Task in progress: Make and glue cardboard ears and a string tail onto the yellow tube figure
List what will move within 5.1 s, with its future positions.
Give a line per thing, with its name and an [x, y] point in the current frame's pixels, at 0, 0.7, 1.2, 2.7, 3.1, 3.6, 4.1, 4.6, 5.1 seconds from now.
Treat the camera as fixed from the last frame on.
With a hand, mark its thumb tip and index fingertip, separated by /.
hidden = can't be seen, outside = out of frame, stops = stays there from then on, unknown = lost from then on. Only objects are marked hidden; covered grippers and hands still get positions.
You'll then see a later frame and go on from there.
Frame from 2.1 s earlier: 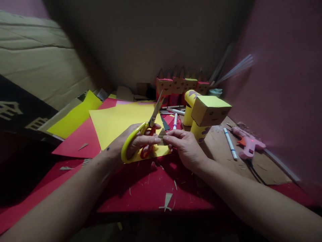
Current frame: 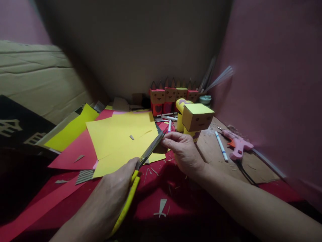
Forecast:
scissors with yellow and red handles: [138, 165] [135, 170] [123, 154] [144, 131] [139, 128] stops
pointed cardboard ear: [160, 146] [158, 150] [157, 150] [157, 139] [155, 144] [155, 147] stops
pointed cardboard ear: [160, 145] [158, 149] [157, 150] [158, 137] [155, 143] [154, 146] stops
left hand: [140, 173]/[145, 170] [137, 177]/[141, 177] [136, 162]/[132, 151] [158, 142]/[154, 131] [152, 139]/[148, 127] [152, 140]/[150, 128] [153, 140]/[150, 127] [155, 142]/[150, 127] [155, 144]/[152, 128]
right hand: [160, 140]/[160, 144] [158, 144]/[157, 146] [156, 145]/[156, 146] [157, 144]/[162, 144] [158, 149]/[160, 147] [157, 150]/[159, 149] [153, 150]/[158, 148] [154, 146]/[159, 146] [155, 147]/[160, 148]

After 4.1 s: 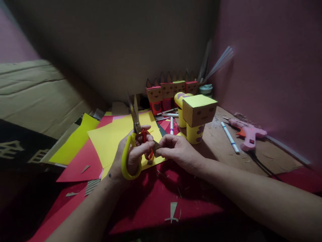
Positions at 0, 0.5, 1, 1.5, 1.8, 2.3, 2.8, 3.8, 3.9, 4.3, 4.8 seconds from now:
scissors with yellow and red handles: [138, 131] [138, 131] [138, 132] [138, 132] [138, 130] [141, 131] [140, 131] [138, 131] [138, 131] [136, 131] [120, 129]
pointed cardboard ear: [156, 148] [157, 147] [157, 149] [158, 147] [157, 144] [158, 144] [158, 143] [156, 142] [156, 142] [156, 143] [147, 136]
left hand: [154, 142]/[149, 128] [156, 144]/[149, 128] [156, 146]/[151, 129] [157, 145]/[151, 128] [157, 143]/[150, 128] [155, 143]/[152, 131] [153, 143]/[151, 131] [153, 142]/[150, 129] [153, 142]/[150, 129] [154, 142]/[150, 129] [142, 133]/[134, 123]
right hand: [155, 152]/[161, 150] [155, 148]/[160, 148] [157, 149]/[162, 150] [157, 148]/[160, 148] [156, 146]/[157, 147] [159, 141]/[158, 139] [156, 149]/[158, 141] [158, 145]/[157, 137] [159, 145]/[157, 137] [158, 146]/[164, 141] [157, 146]/[159, 143]

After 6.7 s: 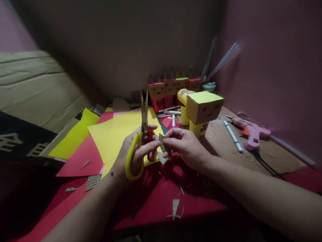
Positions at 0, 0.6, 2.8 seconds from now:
scissors with yellow and red handles: [144, 130] [144, 132] [142, 165]
left hand: [162, 141]/[157, 128] [161, 139]/[157, 129] [144, 170]/[151, 160]
right hand: [162, 141]/[166, 141] [160, 144]/[165, 143] [163, 138]/[162, 135]

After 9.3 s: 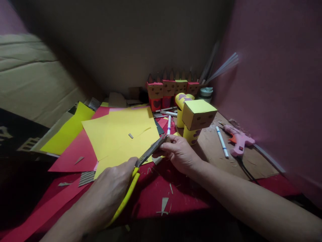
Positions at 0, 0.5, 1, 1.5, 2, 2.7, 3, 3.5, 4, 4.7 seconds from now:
scissors with yellow and red handles: [137, 165] [128, 139] [139, 133] [134, 137] [136, 138] [127, 138] stops
pointed cardboard ear: [156, 160] [156, 160] [156, 160] [156, 160] [156, 160] [156, 160] [156, 160] [155, 158] [150, 153] [148, 147]
pointed cardboard ear: [160, 146] [155, 147] [154, 151] [153, 146] [153, 147] [161, 143] [161, 144] [160, 146] [159, 149] [157, 151]
left hand: [135, 173]/[139, 173] [144, 152]/[139, 140] [152, 146]/[149, 135] [151, 148]/[145, 137] [154, 151]/[148, 139] [132, 142]/[127, 135] [160, 162]/[152, 155] [155, 160]/[154, 150] [148, 155]/[151, 145] [149, 148]/[146, 152]
right hand: [158, 147]/[157, 143] [157, 146]/[158, 151] [157, 148]/[154, 146] [157, 149]/[161, 148] [155, 147]/[155, 144] [159, 136]/[158, 136] [158, 139]/[158, 136] [163, 146]/[158, 141] [163, 146]/[159, 144] [156, 150]/[152, 148]

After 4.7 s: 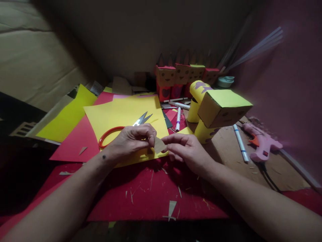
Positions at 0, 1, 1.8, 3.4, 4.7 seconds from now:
right hand: [165, 147]/[160, 144] [169, 146]/[170, 139] [175, 142]/[171, 137] [184, 174]/[171, 171] [224, 178]/[217, 183]

